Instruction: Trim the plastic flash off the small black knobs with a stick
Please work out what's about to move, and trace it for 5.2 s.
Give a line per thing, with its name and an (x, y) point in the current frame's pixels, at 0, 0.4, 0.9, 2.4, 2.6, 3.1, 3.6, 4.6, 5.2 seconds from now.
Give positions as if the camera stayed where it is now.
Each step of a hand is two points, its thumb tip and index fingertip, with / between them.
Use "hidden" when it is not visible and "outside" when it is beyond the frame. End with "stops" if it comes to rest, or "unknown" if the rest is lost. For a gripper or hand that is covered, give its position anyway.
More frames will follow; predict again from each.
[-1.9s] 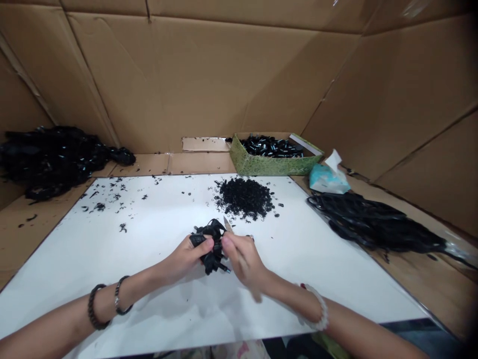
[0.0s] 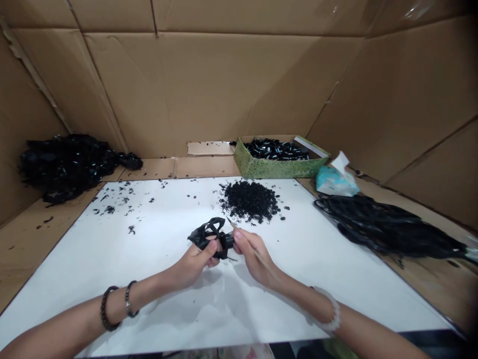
wooden-handled trimming stick: (238, 235) (251, 233) (243, 249) (264, 213) (242, 250) (277, 243) (246, 223) (230, 280) (272, 263)
black perforated molding sheet: (211, 237) (204, 232) (206, 235) (215, 233) (214, 235) (210, 231) (174, 217) (188, 236) (232, 243)
small black knob: (229, 240) (234, 225) hidden (257, 245) stops
small black knob: hidden hidden hidden hidden hidden (239, 231) (236, 217) (236, 227) (236, 227)
left hand: (218, 239)/(217, 253) (210, 231)/(210, 249) (209, 229)/(207, 249) (213, 234)/(203, 256) (217, 238)/(208, 261) (219, 235)/(210, 256) (178, 201)/(160, 225) (180, 194)/(163, 230) (220, 234)/(229, 246)
right hand: (236, 233)/(242, 252) (241, 221)/(251, 235) (225, 247)/(232, 242) (252, 204)/(252, 206) (227, 234)/(239, 246) (241, 223)/(246, 248) (236, 213)/(248, 224) (214, 261)/(220, 261) (246, 231)/(256, 256)

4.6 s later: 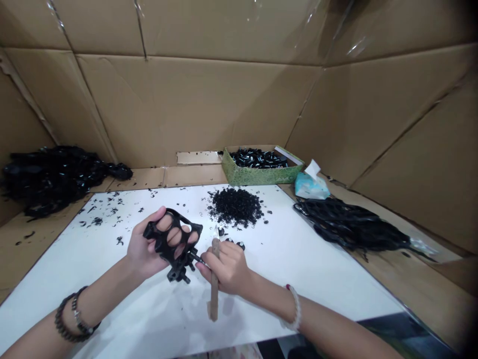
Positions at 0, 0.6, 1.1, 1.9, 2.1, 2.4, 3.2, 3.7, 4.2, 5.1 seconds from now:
wooden-handled trimming stick: (214, 281) (250, 261) (238, 262) (252, 297) (292, 257) (220, 228) (216, 246) (217, 272) (226, 245) (212, 274)
black perforated molding sheet: (173, 240) (215, 246) (202, 252) (199, 293) (191, 269) (183, 242) (183, 248) (176, 257) (166, 246) (174, 248)
small black knob: hidden hidden hidden hidden (255, 240) (205, 221) (203, 233) stops
left hand: (166, 201)/(150, 235) (203, 237)/(213, 249) (213, 249)/(207, 269) (215, 310)/(185, 318) unknown
right hand: (199, 263)/(206, 264) (227, 234)/(237, 256) (220, 241)/(235, 257) (233, 283)/(239, 308) (257, 222)/(254, 249) (208, 216)/(218, 226) (200, 241)/(216, 254) (198, 254)/(211, 268) (212, 230)/(223, 242) (195, 251)/(204, 265)

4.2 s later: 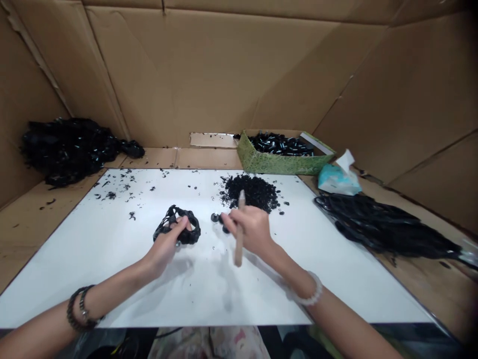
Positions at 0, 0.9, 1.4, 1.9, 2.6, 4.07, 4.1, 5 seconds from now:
wooden-handled trimming stick: (240, 231) (224, 259) (229, 267) (278, 213) (230, 211) (251, 211) (254, 213) (256, 221)
black perforated molding sheet: (178, 226) (184, 229) (184, 238) (169, 218) (170, 222) (304, 194) stops
left hand: (187, 216)/(188, 231) (193, 225)/(200, 242) (194, 235)/(197, 259) (174, 205)/(177, 220) (192, 222)/(186, 230) (211, 246)/(207, 232) (212, 244)/(208, 230) (227, 217)/(227, 218)
right hand: (226, 215)/(236, 229) (207, 234)/(216, 249) (212, 240)/(221, 260) (264, 191)/(273, 210) (220, 205)/(225, 210) (241, 197)/(241, 204) (243, 197)/(244, 204) (241, 212)/(242, 213)

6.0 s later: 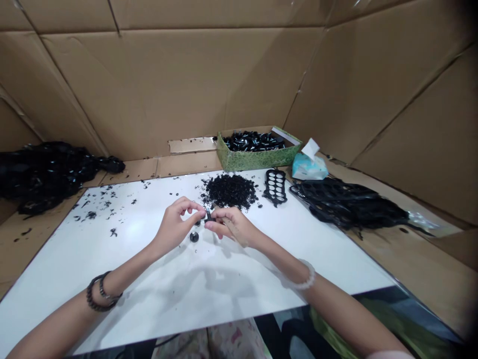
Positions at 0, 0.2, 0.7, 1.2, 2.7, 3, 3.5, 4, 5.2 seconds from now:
wooden-handled trimming stick: (228, 225) (228, 226) (238, 226) (228, 230) (236, 234) (236, 231) (241, 234) stops
small black knob: (209, 218) (210, 218) (208, 219) (207, 223) (215, 227) (216, 225) (215, 227) (218, 226) (222, 223)
left hand: (204, 211)/(205, 214) (204, 213)/(206, 216) (202, 213)/(202, 217) (206, 215)/(203, 220) (208, 182)/(208, 165) (209, 201)/(210, 198) (208, 221)/(208, 222) (199, 211)/(202, 217) (184, 193)/(181, 194)
right hand: (205, 225)/(218, 234) (205, 227)/(220, 236) (210, 223)/(203, 234) (210, 230)/(199, 235) (208, 236)/(215, 230) (209, 235)/(216, 228) (210, 237)/(215, 234) (213, 230)/(216, 234) (216, 229)/(219, 227)

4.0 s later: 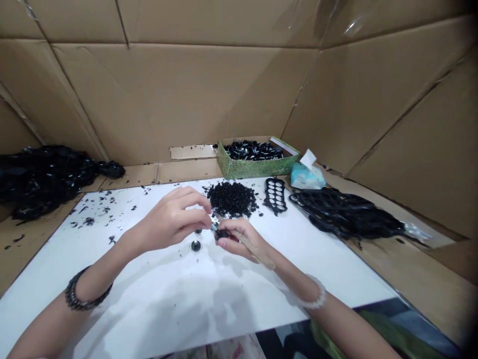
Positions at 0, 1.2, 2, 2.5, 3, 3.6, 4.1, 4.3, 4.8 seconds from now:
wooden-handled trimming stick: (248, 245) (246, 248) (227, 259) (241, 251) (252, 248) (235, 267) (275, 240) (261, 253) (242, 260)
small black knob: (221, 234) (225, 232) (212, 246) (225, 232) (233, 227) (217, 258) (245, 227) (232, 238) (218, 244)
left hand: (205, 219)/(207, 226) (188, 200)/(185, 201) (194, 221)/(200, 230) (220, 221)/(223, 219) (214, 215)/(208, 213) (199, 232)/(198, 229) (191, 213)/(187, 212) (186, 210)/(184, 210) (196, 236)/(210, 235)
right hand: (218, 239)/(220, 243) (221, 238)/(223, 236) (210, 250)/(217, 250) (222, 236)/(220, 228) (227, 229)/(226, 226) (214, 263)/(217, 254) (245, 231)/(234, 241) (232, 241)/(229, 246) (216, 252)/(219, 249)

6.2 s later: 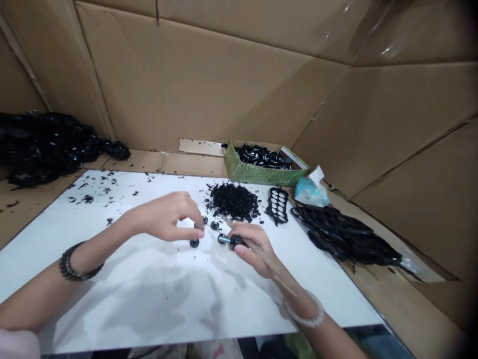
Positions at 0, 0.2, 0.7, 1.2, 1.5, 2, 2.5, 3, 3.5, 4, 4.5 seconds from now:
wooden-handled trimming stick: (263, 257) (251, 252) (266, 238) (253, 239) (252, 236) (257, 235) (267, 240) (253, 252) (272, 218) (270, 218) (239, 246)
small black knob: (235, 241) (225, 230) (233, 220) (229, 222) (226, 220) (226, 222) (236, 225) (231, 230) (248, 212) (243, 217) (212, 252)
left hand: (204, 234)/(204, 236) (210, 223)/(229, 209) (211, 200)/(204, 217) (208, 213)/(221, 207) (216, 217)/(232, 205) (220, 219)/(221, 223) (219, 225)/(212, 236) (207, 226)/(208, 231) (199, 226)/(207, 226) (171, 212)/(174, 206) (205, 258)/(206, 249)
right hand: (233, 244)/(230, 248) (222, 235)/(222, 239) (234, 219)/(232, 233) (229, 219)/(227, 230) (228, 220)/(223, 229) (232, 217)/(223, 235) (238, 219)/(235, 237) (231, 228)/(231, 240) (248, 206)/(248, 224) (243, 210)/(247, 227) (211, 249)/(216, 262)

